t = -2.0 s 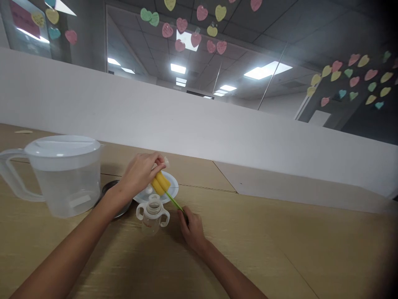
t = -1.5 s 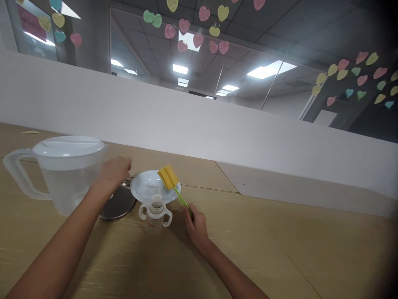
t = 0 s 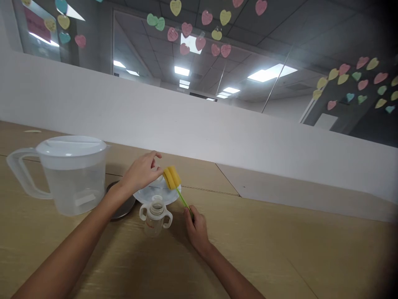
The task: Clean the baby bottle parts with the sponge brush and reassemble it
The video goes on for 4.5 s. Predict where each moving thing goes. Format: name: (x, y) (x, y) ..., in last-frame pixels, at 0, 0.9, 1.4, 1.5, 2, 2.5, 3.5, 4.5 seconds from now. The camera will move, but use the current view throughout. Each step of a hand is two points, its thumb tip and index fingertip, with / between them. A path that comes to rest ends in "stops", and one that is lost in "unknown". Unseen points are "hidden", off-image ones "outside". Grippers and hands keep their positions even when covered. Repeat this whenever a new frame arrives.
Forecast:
yellow sponge brush with green handle: (176, 186) (167, 193) (172, 189) (175, 190) (173, 191) (175, 191) (179, 185) (178, 185)
clear dome bottle cap: (157, 166) (157, 166) (162, 170) (166, 173) (166, 178) (171, 181) hidden (124, 193)
left hand: (159, 168)/(161, 160) (170, 161)/(167, 159) (167, 159)/(168, 163) (174, 168)/(175, 171) (171, 173)/(170, 169) (171, 181)/(174, 170) (126, 192)/(131, 183) (156, 194)/(160, 192)

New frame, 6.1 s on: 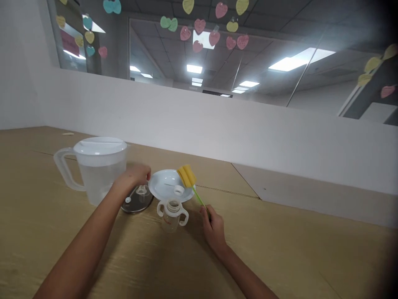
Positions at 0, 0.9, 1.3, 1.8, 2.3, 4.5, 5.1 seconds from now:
white screw collar ring: (179, 190) (173, 183) (171, 181) (172, 172) (182, 175) (145, 196) (145, 197)

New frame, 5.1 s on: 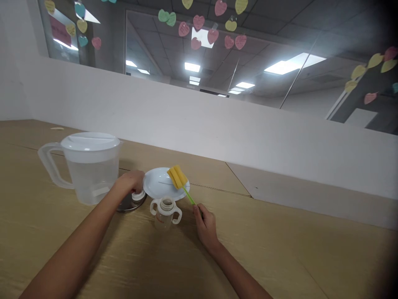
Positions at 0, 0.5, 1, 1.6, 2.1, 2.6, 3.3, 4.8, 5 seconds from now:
yellow sponge brush with green handle: (182, 184) (181, 185) (185, 182) (192, 180) (180, 187) (180, 191) (179, 191) (204, 184) (200, 186)
clear baby bottle with white handles: (165, 213) (165, 213) (167, 199) (170, 183) (164, 167) (164, 165) (168, 166) (159, 163) (170, 172)
right hand: (194, 206)/(195, 217) (194, 206)/(194, 217) (196, 205)/(196, 216) (200, 204)/(197, 212) (192, 210)/(188, 214) (191, 212)/(188, 216) (188, 216)/(186, 215) (203, 201)/(201, 204) (199, 202)/(195, 207)

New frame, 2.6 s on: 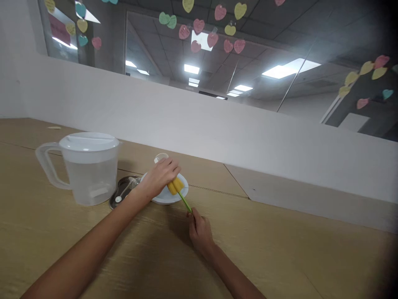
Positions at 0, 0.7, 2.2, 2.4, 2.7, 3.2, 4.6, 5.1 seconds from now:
yellow sponge brush with green handle: (178, 192) (173, 191) (202, 185) (197, 187) (192, 183) (188, 192) (189, 195) (189, 195)
clear baby bottle with white handles: (164, 166) (167, 167) (158, 164) (169, 173) (184, 206) (182, 226) stops
bottle straw with clear disc and white weight: (124, 191) (124, 191) (124, 191) (124, 191) (124, 191) (124, 191) (129, 184) (151, 163)
thin wire straw brush: (167, 185) (167, 185) (167, 185) (167, 185) (167, 185) (167, 185) (165, 178) (171, 170)
left hand: (170, 171)/(174, 174) (173, 174)/(175, 177) (161, 170)/(172, 168) (170, 179)/(177, 166) (187, 210)/(184, 200) (181, 231)/(185, 215) (129, 185)/(127, 191) (149, 171)/(147, 173)
right hand: (190, 214)/(186, 218) (187, 217)/(184, 216) (202, 202)/(199, 205) (198, 204)/(194, 208) (193, 207)/(189, 214) (187, 212)/(189, 223) (189, 183)/(189, 185) (190, 183)/(187, 184)

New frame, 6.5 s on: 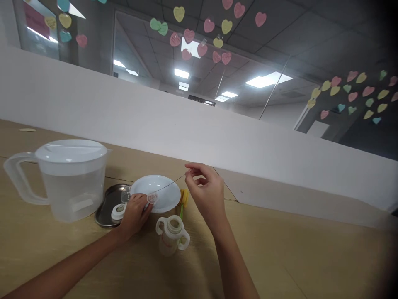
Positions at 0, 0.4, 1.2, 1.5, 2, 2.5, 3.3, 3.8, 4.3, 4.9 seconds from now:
thin wire straw brush: (170, 184) (169, 184) (166, 191) (162, 200) (163, 204) (159, 202) (158, 201) (151, 205) hidden hidden
right hand: (190, 174)/(185, 168) (186, 174)/(177, 168) (180, 181)/(170, 176) (180, 191)/(167, 188) (183, 198)/(167, 187) (172, 199)/(162, 197) (171, 193)/(169, 210) (160, 203)/(164, 221) (155, 202)/(160, 218) (152, 204)/(152, 217)

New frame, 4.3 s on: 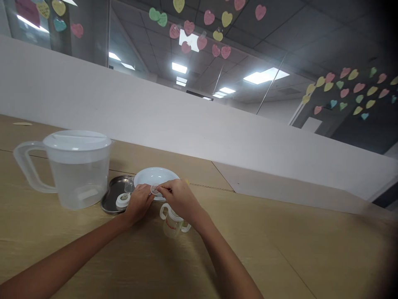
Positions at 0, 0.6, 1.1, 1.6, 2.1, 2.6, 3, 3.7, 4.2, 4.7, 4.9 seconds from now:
clear baby bottle with white handles: (174, 222) (174, 222) (174, 222) (174, 222) (174, 222) (174, 222) (174, 222) (174, 222) (174, 222) (175, 216) (172, 213)
bottle straw with clear disc and white weight: (154, 190) (153, 192) (154, 192) (155, 191) (156, 190) (154, 188) (156, 189) (165, 186) (169, 180) (183, 180) (180, 178)
thin wire straw brush: hidden hidden hidden hidden (176, 178) (172, 178) (165, 183) (163, 184) stops
right hand: (161, 187)/(166, 201) (157, 191)/(157, 202) (156, 196)/(154, 203) (163, 187)/(165, 202) (192, 167)/(189, 180) (181, 177)/(175, 176) (172, 185)/(167, 181) (169, 184)/(165, 187) (169, 177)/(165, 175) (183, 176)/(178, 174) (181, 179)/(176, 177)

